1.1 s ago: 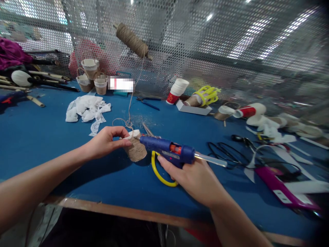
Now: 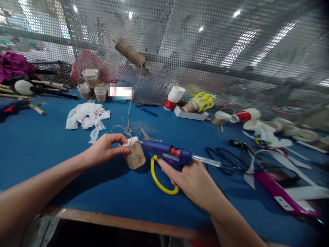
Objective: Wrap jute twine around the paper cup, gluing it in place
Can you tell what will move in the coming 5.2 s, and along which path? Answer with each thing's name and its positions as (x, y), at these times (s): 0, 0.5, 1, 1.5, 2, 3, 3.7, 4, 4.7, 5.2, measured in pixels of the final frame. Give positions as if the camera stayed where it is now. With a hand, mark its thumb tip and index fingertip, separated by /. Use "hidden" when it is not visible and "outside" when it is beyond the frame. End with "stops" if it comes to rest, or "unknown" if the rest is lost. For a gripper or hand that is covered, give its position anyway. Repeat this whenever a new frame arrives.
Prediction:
twine-wrapped paper cup: (134, 154) (134, 153) (134, 153) (133, 154) (133, 154) (134, 149) (134, 152) (133, 154) (131, 167) (127, 165)
blue hot glue gun: (169, 153) (167, 155) (170, 151) (167, 157) (170, 149) (176, 131) (172, 135) (170, 138) stops
strand of jute twine: (128, 126) (128, 126) (128, 126) (128, 126) (128, 126) (128, 126) (128, 126) (128, 126) (128, 126) (133, 135)
left hand: (130, 148)/(125, 149) (130, 149)/(125, 150) (128, 148)/(124, 150) (128, 149)/(124, 149) (126, 150)/(123, 150) (126, 147)/(123, 147) (129, 154)/(127, 155) (128, 154)/(126, 154) (125, 157)/(122, 153) (121, 155)/(120, 152)
right hand: (162, 162)/(163, 171) (160, 163)/(168, 176) (160, 159)/(173, 174) (159, 164)/(166, 176) (160, 157)/(173, 173) (170, 134)/(170, 139) (153, 134)/(144, 130) (132, 138)/(135, 145) (148, 155)/(140, 144) (147, 153)/(146, 154)

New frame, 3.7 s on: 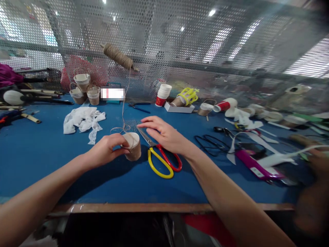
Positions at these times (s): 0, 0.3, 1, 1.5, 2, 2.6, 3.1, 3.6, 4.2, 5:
twine-wrapped paper cup: (133, 147) (132, 149) (131, 159) (128, 158) (126, 155) (126, 157) (126, 158) (127, 159) (133, 158) (132, 157)
strand of jute twine: (123, 122) (123, 122) (123, 122) (129, 131) (136, 129) (137, 129) (137, 130) (135, 130) stops
left hand: (128, 149)/(126, 150) (127, 149)/(125, 149) (125, 151)/(121, 148) (121, 150)/(120, 148) (121, 146)/(121, 145) (119, 146)/(119, 145) (118, 147)/(118, 146) (118, 147)/(118, 146) (131, 152)/(130, 152) (129, 153)/(130, 151)
right hand: (147, 129)/(139, 127) (129, 134)/(132, 141) (145, 147)/(137, 139) (144, 145)/(143, 147) (144, 145)/(145, 153) (142, 147)/(143, 154) (141, 145)/(143, 151) (139, 145)/(138, 146) (139, 148)/(139, 150) (138, 147)/(135, 150)

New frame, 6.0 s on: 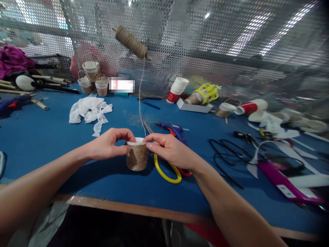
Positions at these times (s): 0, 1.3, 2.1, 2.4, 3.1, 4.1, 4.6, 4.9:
twine-wrapped paper cup: (137, 155) (135, 155) (133, 154) (138, 164) (134, 141) (132, 138) (132, 137) (133, 134)
blue hot glue gun: (174, 129) (174, 129) (174, 129) (174, 129) (174, 129) (174, 129) (177, 130) (182, 118)
strand of jute twine: (142, 125) (143, 121) (144, 117) (136, 128) (133, 111) stops
left hand: (131, 150)/(134, 147) (140, 148)/(135, 149) (133, 145)/(127, 147) (141, 150)/(131, 152) (131, 133)/(126, 138) (128, 131)/(123, 137) (127, 130)/(123, 135) (127, 129)/(123, 133)
right hand: (146, 144)/(141, 147) (141, 146)/(141, 150) (161, 122)/(157, 126) (129, 108)/(118, 107) (179, 124)/(179, 123) (189, 122)/(191, 131) (177, 135)/(182, 135) (180, 129)/(182, 127)

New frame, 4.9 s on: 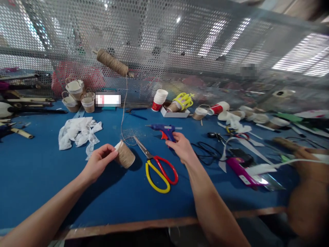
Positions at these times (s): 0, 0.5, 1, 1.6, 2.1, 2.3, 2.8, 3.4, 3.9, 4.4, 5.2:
blue hot glue gun: (164, 130) (151, 146) (146, 154) (146, 154) (143, 156) (144, 156) (148, 152) (150, 151) (150, 149) (150, 149) (149, 155)
right hand: (164, 141)/(166, 138) (145, 154)/(145, 156) (141, 162)/(146, 167) (140, 159)/(140, 164) (140, 160)/(141, 165) (140, 161)/(142, 166) (142, 160)/(150, 169) (143, 160)/(150, 169) (144, 157)/(151, 165) (144, 157)/(151, 167) (143, 162)/(152, 171)

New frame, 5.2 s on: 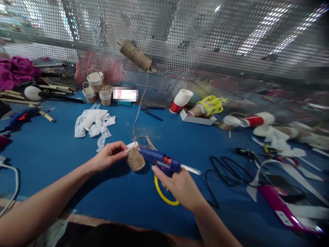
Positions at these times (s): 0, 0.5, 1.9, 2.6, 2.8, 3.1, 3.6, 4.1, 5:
twine-wrapped paper cup: (135, 157) (135, 157) (135, 157) (135, 155) (135, 156) (134, 158) (132, 178) (130, 170) (127, 171)
blue hot glue gun: (162, 161) (164, 160) (164, 155) (179, 138) (175, 138) (175, 140) (176, 145) stops
strand of jute twine: (134, 129) (134, 129) (134, 129) (134, 129) (134, 129) (134, 129) (137, 138) (147, 141) (149, 142)
left hand: (129, 153)/(126, 155) (130, 154)/(127, 155) (130, 154)/(126, 155) (128, 153)/(125, 154) (128, 154)/(126, 155) (127, 155)/(125, 157) (127, 164)/(125, 165) (127, 157)/(125, 158) (124, 163)/(122, 156)
right hand: (154, 167)/(163, 179) (156, 165)/(161, 176) (156, 162)/(159, 171) (171, 141)/(170, 144) (169, 140)/(169, 139) (173, 140)/(174, 144) (139, 155)/(141, 162) (143, 156)/(147, 163) (144, 160)/(145, 166)

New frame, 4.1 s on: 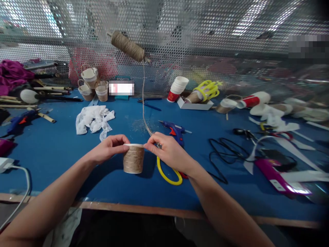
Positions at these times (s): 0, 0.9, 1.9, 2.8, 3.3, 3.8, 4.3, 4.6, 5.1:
twine-wrapped paper cup: (134, 158) (132, 159) (131, 161) (133, 157) (130, 158) (130, 151) (128, 148) (132, 145) (133, 145)
blue hot glue gun: (175, 130) (175, 130) (175, 130) (175, 130) (175, 130) (175, 130) (175, 130) (173, 120) (161, 135)
strand of jute twine: (147, 128) (149, 129) (146, 130) (147, 130) (143, 130) (132, 122) stops
left hand: (129, 147)/(128, 148) (127, 151)/(125, 146) (122, 151)/(121, 147) (136, 157)/(135, 151) (133, 154)/(131, 155) (130, 145)/(126, 147) (127, 143)/(123, 144) (127, 139)/(123, 140) (127, 137)/(123, 139)
right hand: (145, 144)/(149, 150) (146, 148)/(148, 153) (144, 149)/(148, 153) (140, 155)/(139, 158) (138, 154)/(136, 156) (161, 129)/(162, 123) (176, 137)/(177, 140) (175, 133)/(174, 132) (156, 147)/(154, 150)

